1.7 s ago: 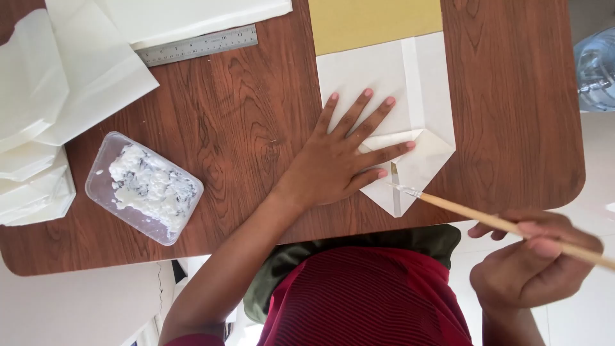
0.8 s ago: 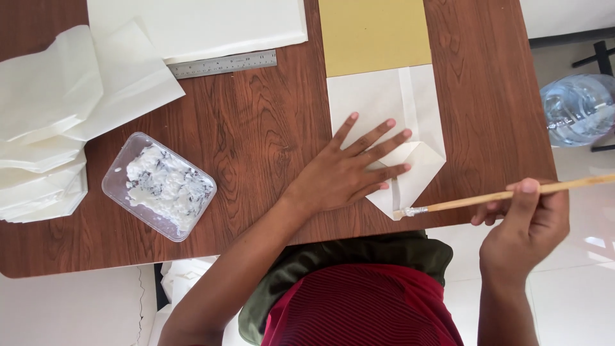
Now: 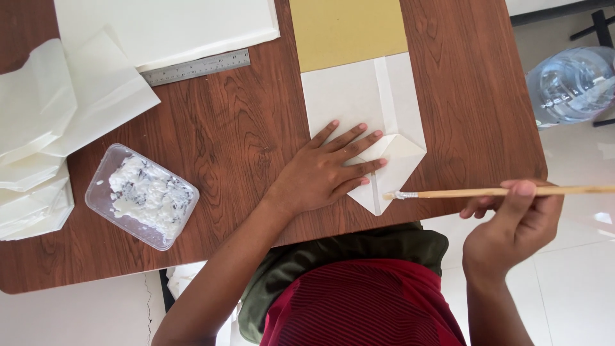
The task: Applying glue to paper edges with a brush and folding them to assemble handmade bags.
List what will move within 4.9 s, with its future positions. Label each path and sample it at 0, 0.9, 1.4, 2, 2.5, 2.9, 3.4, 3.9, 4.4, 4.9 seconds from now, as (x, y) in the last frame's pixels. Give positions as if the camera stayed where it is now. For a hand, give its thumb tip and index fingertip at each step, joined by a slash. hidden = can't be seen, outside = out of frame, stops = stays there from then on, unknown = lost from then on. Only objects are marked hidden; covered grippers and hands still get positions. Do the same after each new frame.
wooden-handled glue brush: (504, 192) (499, 233) (495, 194) (490, 242) (484, 240) (483, 216) (487, 214) (481, 195) (362, 108) (126, 174)
white paper bag: (365, 123) (361, 122) (363, 121) (365, 115) (367, 111) (368, 107) (367, 102) (354, 113) (333, 142) (151, 204)
left hand: (367, 178)/(386, 160) (366, 179)/(384, 159) (368, 178)/(386, 159) (364, 169)/(387, 156) (360, 164)/(385, 146) (363, 165)/(385, 145) (362, 163)/(384, 143) (354, 163)/(378, 146) (361, 228)/(350, 184) (155, 272)/(96, 258)
right hand: (530, 185)/(509, 190) (523, 240)/(516, 235) (536, 187)/(514, 191) (519, 246)/(510, 245) (522, 253)/(499, 237) (517, 221)/(501, 213) (518, 214)/(489, 211) (510, 185)/(486, 191) (366, 81)/(360, 94) (122, 192)/(129, 184)

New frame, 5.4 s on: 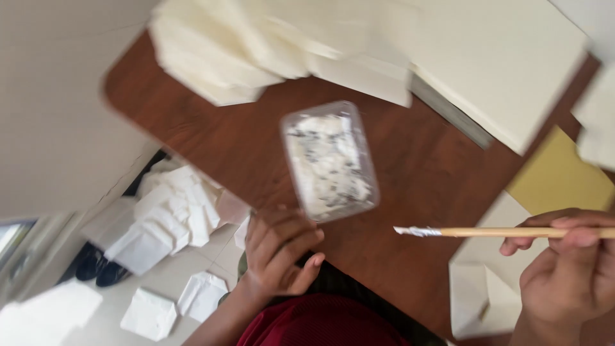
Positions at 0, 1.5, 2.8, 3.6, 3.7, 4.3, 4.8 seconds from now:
wooden-handled glue brush: (514, 232) outside (567, 315) (350, 97) stops
white paper bag: (490, 274) (574, 301) (552, 287) (505, 308) (516, 319) (537, 309) (543, 304)
left hand: (320, 255)/(319, 236) (481, 298)/(494, 289) (463, 300)/(481, 288) (449, 332)/(456, 294) (453, 333)/(460, 296) (435, 335)/(484, 305) (454, 333)/(464, 324)
right hand: (588, 230)/(560, 229) outside outside (378, 137)/(390, 85) (437, 193)/(454, 144) outside outside

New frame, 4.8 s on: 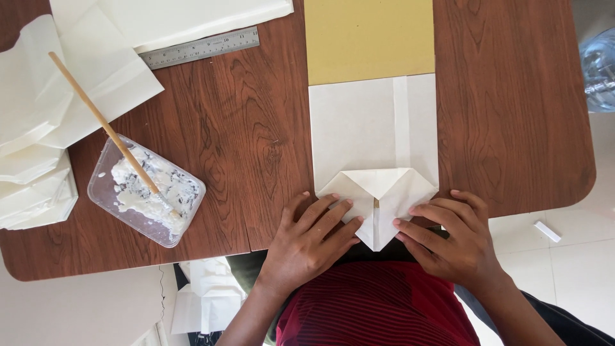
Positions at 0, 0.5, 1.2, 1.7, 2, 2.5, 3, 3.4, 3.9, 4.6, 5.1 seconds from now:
white paper bag: (374, 154) (372, 150) (372, 145) (374, 142) (374, 148) (373, 145) (374, 142) (377, 141) (376, 140) (376, 139) (378, 133)
left hand: (359, 233)/(356, 221) (362, 223)/(354, 220) (361, 205)/(352, 208) (365, 217)/(352, 206) (353, 221)/(351, 199) (351, 222)/(350, 207) (363, 216)/(357, 213) (368, 204)/(361, 203) (368, 205)/(359, 201) (386, 200)/(356, 191) (383, 192)/(375, 187)
right hand: (398, 226)/(398, 225) (405, 216)/(406, 220) (394, 204)/(400, 206) (387, 208)/(393, 207) (380, 231)/(382, 227) (386, 217)/(386, 216) (394, 217)/(399, 216) (400, 205)/(402, 204) (400, 200)/(404, 203) (398, 196)/(404, 199) (396, 196)/(401, 198)

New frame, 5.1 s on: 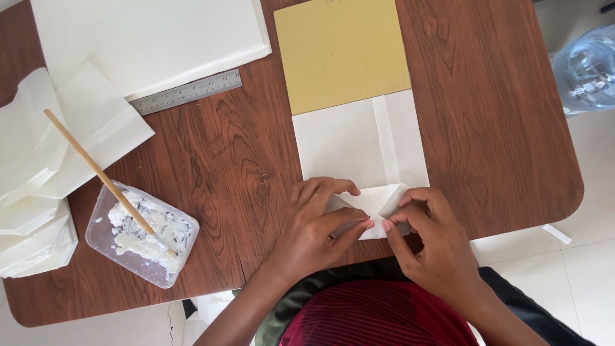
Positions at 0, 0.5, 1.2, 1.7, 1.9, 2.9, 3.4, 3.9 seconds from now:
white paper bag: (362, 163) (367, 159) (367, 158) (369, 158) (369, 157) (365, 157) (364, 171) (380, 190)
left hand: (371, 223)/(363, 218) (362, 211)/(365, 208) (370, 206)/(365, 205) (367, 202)/(362, 201) (366, 201)/(360, 202) (348, 230)/(369, 182) (355, 248)/(358, 236) (359, 265)/(364, 254)
right hand: (386, 224)/(392, 225) (379, 216)/(388, 215) (379, 210)/(387, 212) (380, 208)/(388, 208) (376, 209)/(398, 199) (377, 207)/(381, 178) (400, 222)/(395, 230) (396, 285)/(406, 261)

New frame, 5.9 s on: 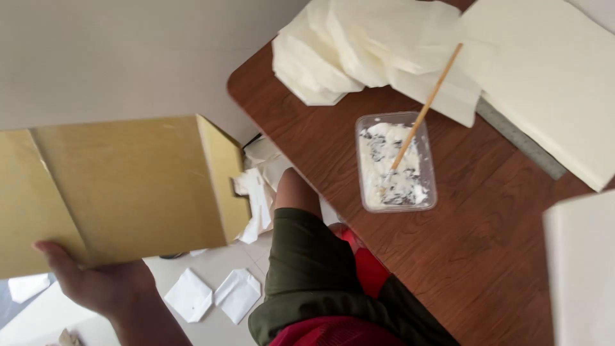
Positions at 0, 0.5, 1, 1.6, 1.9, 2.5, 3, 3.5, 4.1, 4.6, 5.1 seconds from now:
white paper bag: hidden hidden (533, 188) (393, 20) stops
yellow cardboard template: (111, 192) (559, 256) outside (613, 276) (579, 294) outside outside outside outside outside outside
white paper sheet: (548, 82) (548, 82) (548, 82) (548, 82) (548, 82) (563, 76) (572, 84) outside outside (564, 307) (545, 310)
left hand: (37, 247)/(42, 208) (531, 240)/(514, 196) (454, 223)/(455, 222) (357, 7)/(328, 6) (436, 98)/(410, 103) (522, 147)/(558, 119) (561, 113)/(564, 108) outside/(598, 45) outside outside/(569, 341) outside/(549, 318)

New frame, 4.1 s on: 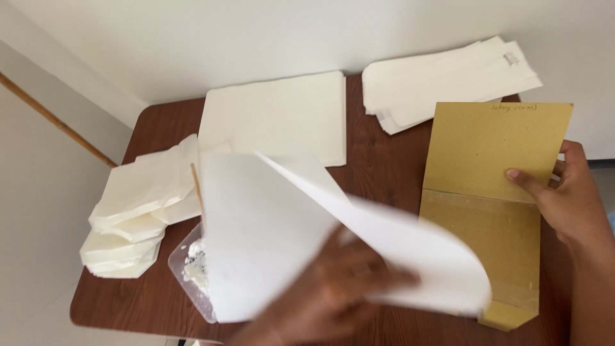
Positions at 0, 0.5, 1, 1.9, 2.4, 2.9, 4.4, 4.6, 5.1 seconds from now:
yellow cardboard template: (488, 204) (526, 213) (580, 225) (330, 214) (347, 200) (342, 197) (341, 191) (338, 190) (348, 192)
white paper sheet: (322, 235) (366, 264) (356, 279) (352, 260) (357, 263) stops
left hand: (377, 288)/(409, 277) (393, 329)/(385, 284) (363, 317)/(357, 284) (313, 292)/(308, 263) (314, 293)/(303, 261) (313, 292)/(303, 261) (311, 291)/(300, 260) (312, 291)/(301, 260) (286, 338)/(237, 321)

